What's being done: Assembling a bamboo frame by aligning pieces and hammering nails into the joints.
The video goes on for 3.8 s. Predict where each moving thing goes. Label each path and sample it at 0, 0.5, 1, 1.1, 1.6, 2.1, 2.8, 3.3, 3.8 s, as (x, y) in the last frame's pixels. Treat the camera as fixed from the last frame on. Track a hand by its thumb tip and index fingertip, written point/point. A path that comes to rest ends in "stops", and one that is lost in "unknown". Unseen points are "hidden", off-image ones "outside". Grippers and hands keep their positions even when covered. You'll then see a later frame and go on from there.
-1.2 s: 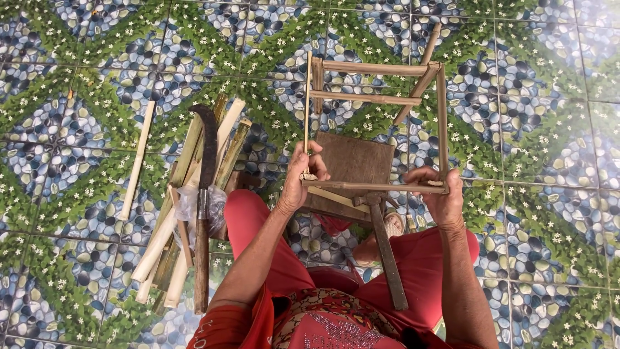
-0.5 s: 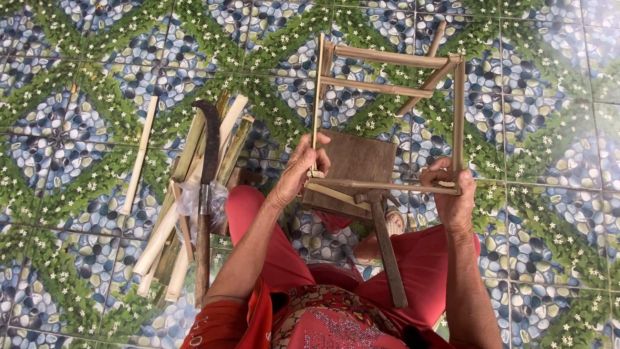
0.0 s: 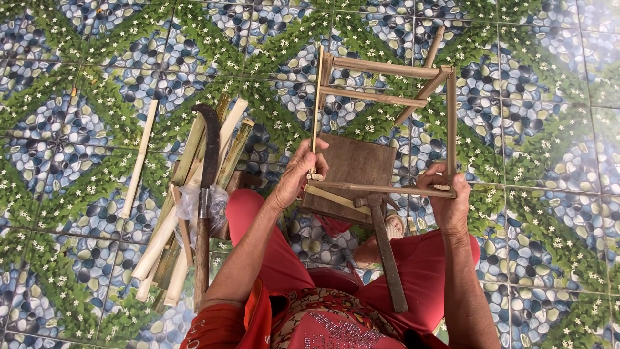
bamboo chair frame: (385, 124) (386, 123) (383, 123) (382, 121) (384, 125) (381, 147) (343, 140) (313, 145) (313, 161)
claw hammer with dark handle: (386, 249) (386, 249) (386, 249) (386, 249) (386, 249) (386, 249) (386, 249) (399, 243) (407, 248)
left hand: (311, 152)/(326, 145) (312, 153)/(326, 146) (308, 145)/(320, 142) (306, 144)/(318, 140) (312, 118)/(326, 123) (355, 107)/(363, 117) (362, 91)/(358, 97) (327, 100)/(326, 98) (331, 122)/(309, 122)
right hand: (464, 174)/(432, 170) (469, 173)/(432, 169) (473, 172)/(432, 168) (472, 171)/(431, 168) (495, 151)/(445, 156) (499, 156)/(449, 159) (388, 215)/(395, 202) (382, 239)/(394, 227) (399, 252)/(406, 238)

